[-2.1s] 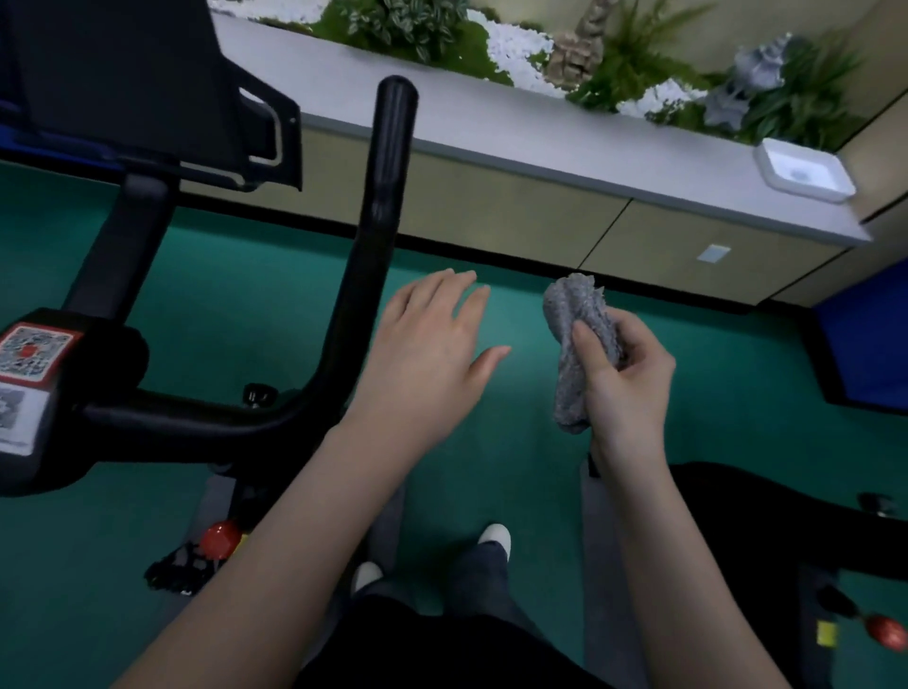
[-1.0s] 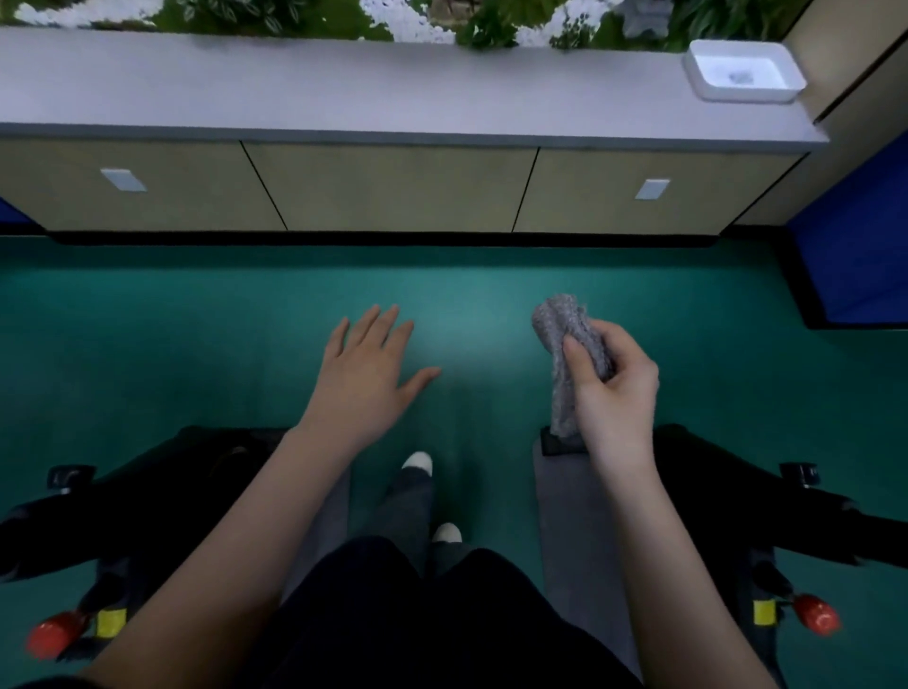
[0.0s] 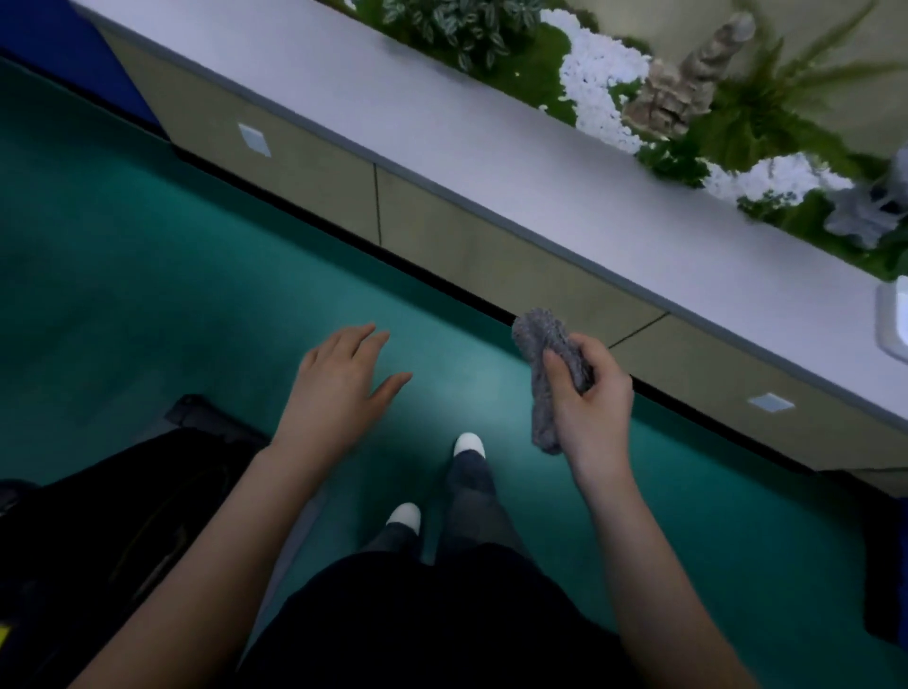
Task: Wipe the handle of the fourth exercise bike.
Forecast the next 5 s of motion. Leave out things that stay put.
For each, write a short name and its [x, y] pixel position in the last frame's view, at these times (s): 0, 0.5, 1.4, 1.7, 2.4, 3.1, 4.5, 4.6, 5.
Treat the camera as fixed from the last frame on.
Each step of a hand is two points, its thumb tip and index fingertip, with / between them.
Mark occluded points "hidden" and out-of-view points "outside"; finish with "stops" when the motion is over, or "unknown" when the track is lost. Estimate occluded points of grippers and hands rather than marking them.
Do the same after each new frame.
gray cleaning cloth: [548, 369] [577, 190] [391, 29] [268, 1] outside outside outside outside outside
left hand: [403, 375]/[380, 332] [439, 255]/[403, 231] [300, 125]/[272, 126] [211, 121]/[179, 128] [46, 6]/[13, 25] outside outside outside outside
right hand: [548, 355]/[543, 345] [576, 177]/[572, 169] [386, 16]/[380, 14] outside outside outside outside outside outside

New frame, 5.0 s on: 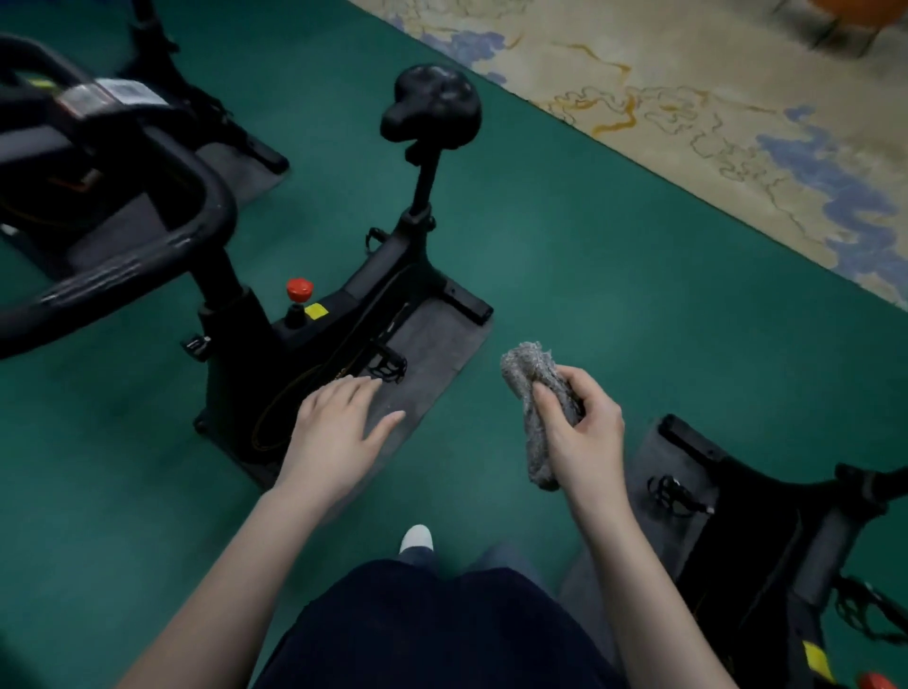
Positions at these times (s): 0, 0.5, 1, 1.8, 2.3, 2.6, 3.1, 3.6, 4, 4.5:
gray cleaning cloth: [536, 401] [453, 263] [408, 196] [121, 182] outside outside outside outside outside outside
left hand: [397, 410]/[375, 376] [355, 355]/[318, 346] [346, 333]/[296, 346] [133, 375]/[74, 423] outside outside outside outside outside outside
right hand: [537, 385]/[532, 377] [448, 253]/[441, 245] [402, 189]/[392, 187] [108, 181]/[78, 166] outside outside outside outside outside outside

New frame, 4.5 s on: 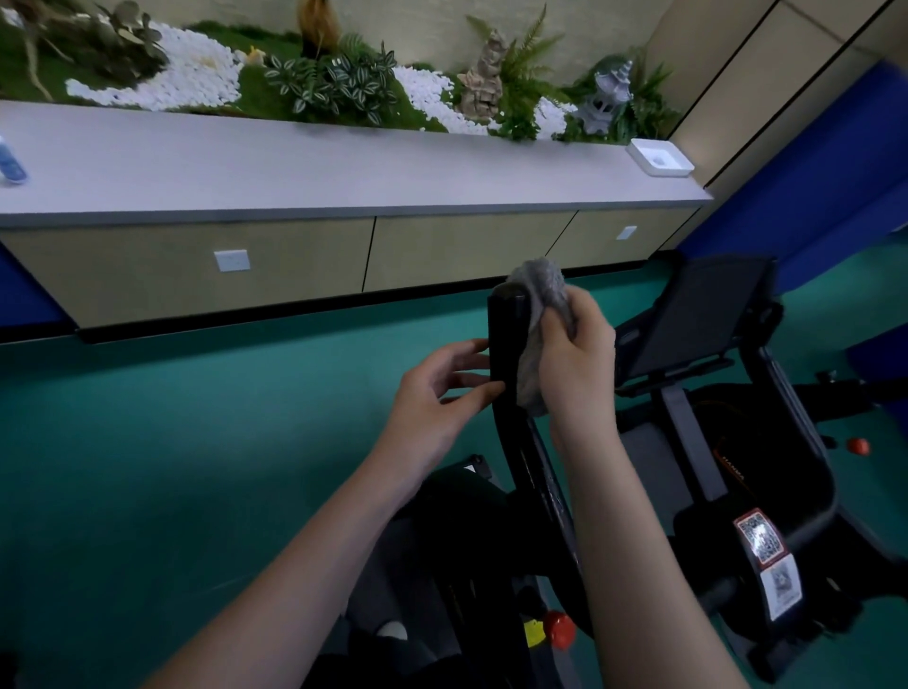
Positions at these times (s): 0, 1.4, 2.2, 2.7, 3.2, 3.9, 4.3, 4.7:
gray cleaning cloth: [538, 320] [486, 319] [484, 311] [487, 330] [519, 277] [538, 397] [550, 426] [557, 460]
left hand: [500, 386]/[500, 344] [505, 382]/[498, 369] [511, 389]/[499, 375] [510, 390]/[498, 374] [506, 392]/[498, 374] [480, 368]/[476, 333] [536, 366]/[530, 357] [536, 360]/[536, 357]
right hand: [552, 314]/[531, 300] [500, 327]/[474, 316] [462, 328]/[456, 336] [476, 340]/[457, 352] [518, 251]/[501, 254] [554, 370]/[541, 366] [562, 401]/[559, 382] [566, 436]/[564, 418]

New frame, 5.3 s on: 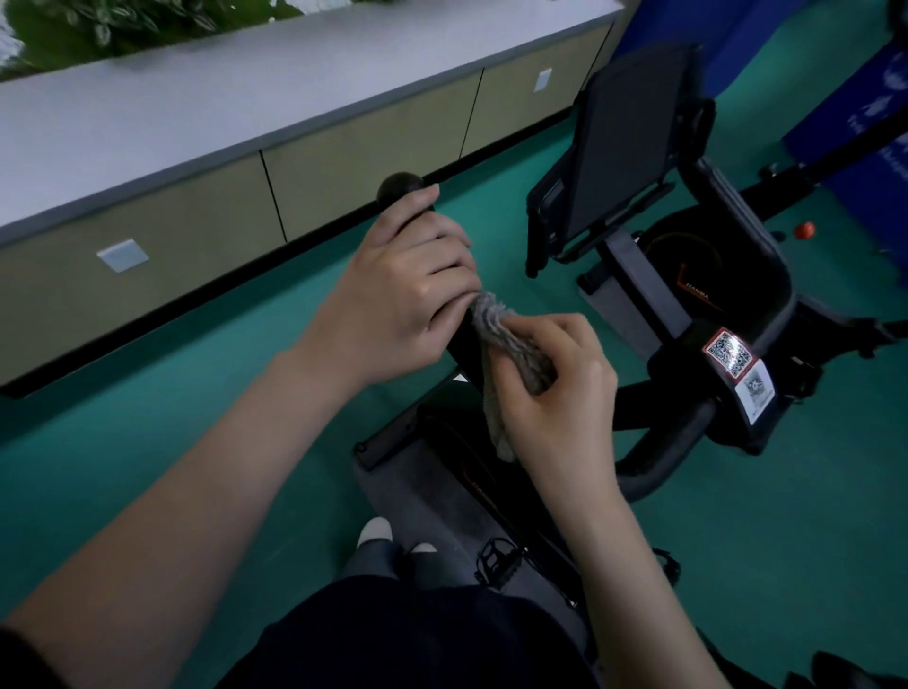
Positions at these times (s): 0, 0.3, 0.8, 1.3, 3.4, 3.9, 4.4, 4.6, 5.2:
gray cleaning cloth: [501, 358] [488, 368] [523, 356] [530, 359] [530, 482] [490, 441] [454, 405] [424, 396] [435, 381]
left hand: [470, 279]/[467, 284] [473, 284]/[462, 294] [481, 295]/[473, 291] [491, 317]/[476, 310] [478, 335]/[490, 329] [460, 300]/[467, 305] stops
right hand: [501, 347]/[498, 324] [493, 378]/[482, 355] [521, 327]/[510, 323] [510, 334]/[513, 350] [535, 481]/[553, 511] unknown

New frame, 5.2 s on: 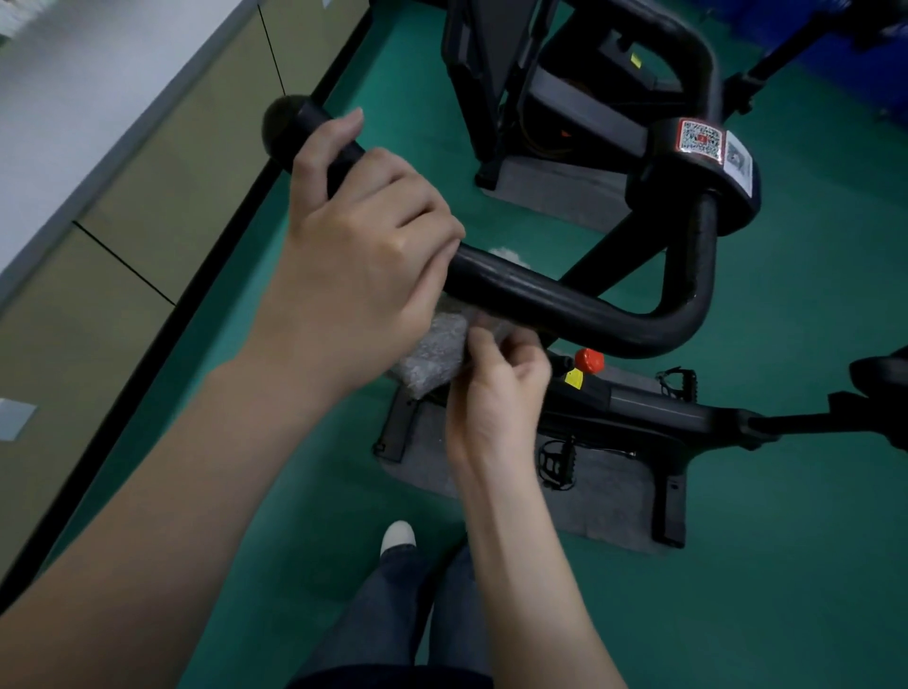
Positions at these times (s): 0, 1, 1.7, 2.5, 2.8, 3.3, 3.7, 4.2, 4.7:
gray cleaning cloth: [447, 338] [663, 388] [629, 307] [649, 286] [648, 276] [706, 305] [696, 367] [654, 382] [720, 326]
left hand: [443, 221]/[440, 234] [535, 276]/[524, 261] [528, 276]/[523, 260] [613, 300]/[593, 284] [616, 301]/[592, 291] [619, 298]/[593, 294] [612, 298]/[591, 297] [620, 293]/[591, 292] [686, 315]/[657, 305]
right hand: [463, 329]/[479, 323] [680, 381]/[676, 372] [647, 294]/[634, 260] [672, 272]/[627, 275] [680, 260]/[636, 261] [722, 315]/[722, 288] [690, 360]/[740, 351] [652, 368]/[690, 363] [715, 331]/[739, 308]

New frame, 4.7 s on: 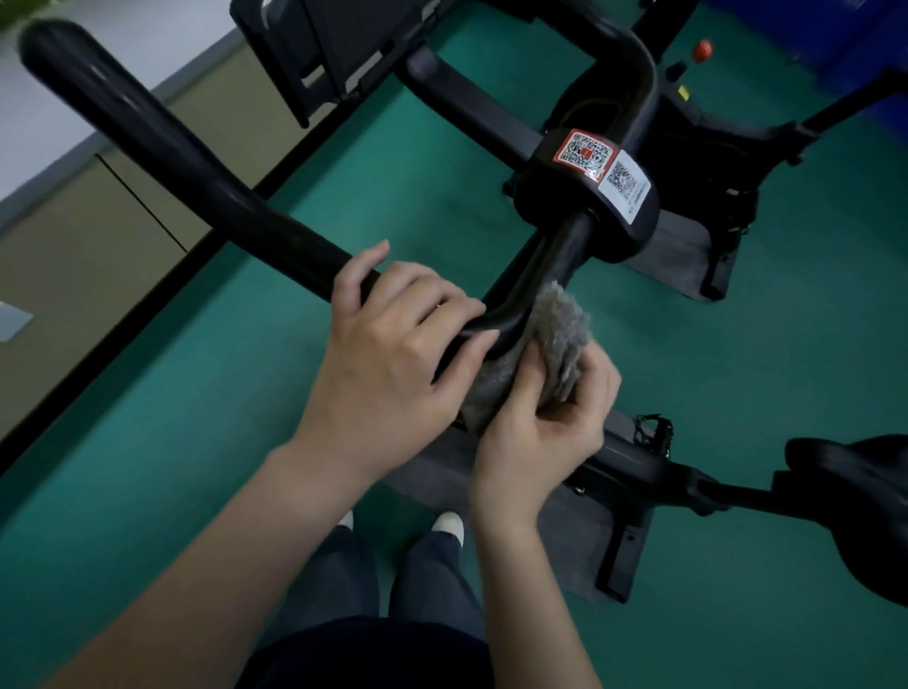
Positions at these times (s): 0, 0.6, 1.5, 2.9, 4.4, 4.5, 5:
gray cleaning cloth: [539, 345] [553, 298] [586, 242] [531, 233] [551, 300] [537, 311] [525, 369]
left hand: [483, 322]/[471, 309] [501, 326]/[483, 304] [512, 326]/[482, 303] [527, 316]/[472, 302] [542, 321]/[490, 300] stops
right hand: [536, 350]/[558, 330] [562, 307]/[563, 283] [602, 248]/[595, 220] [547, 218]/[506, 221] [548, 277]/[563, 268] [525, 288]/[543, 273] [521, 331]/[523, 325]

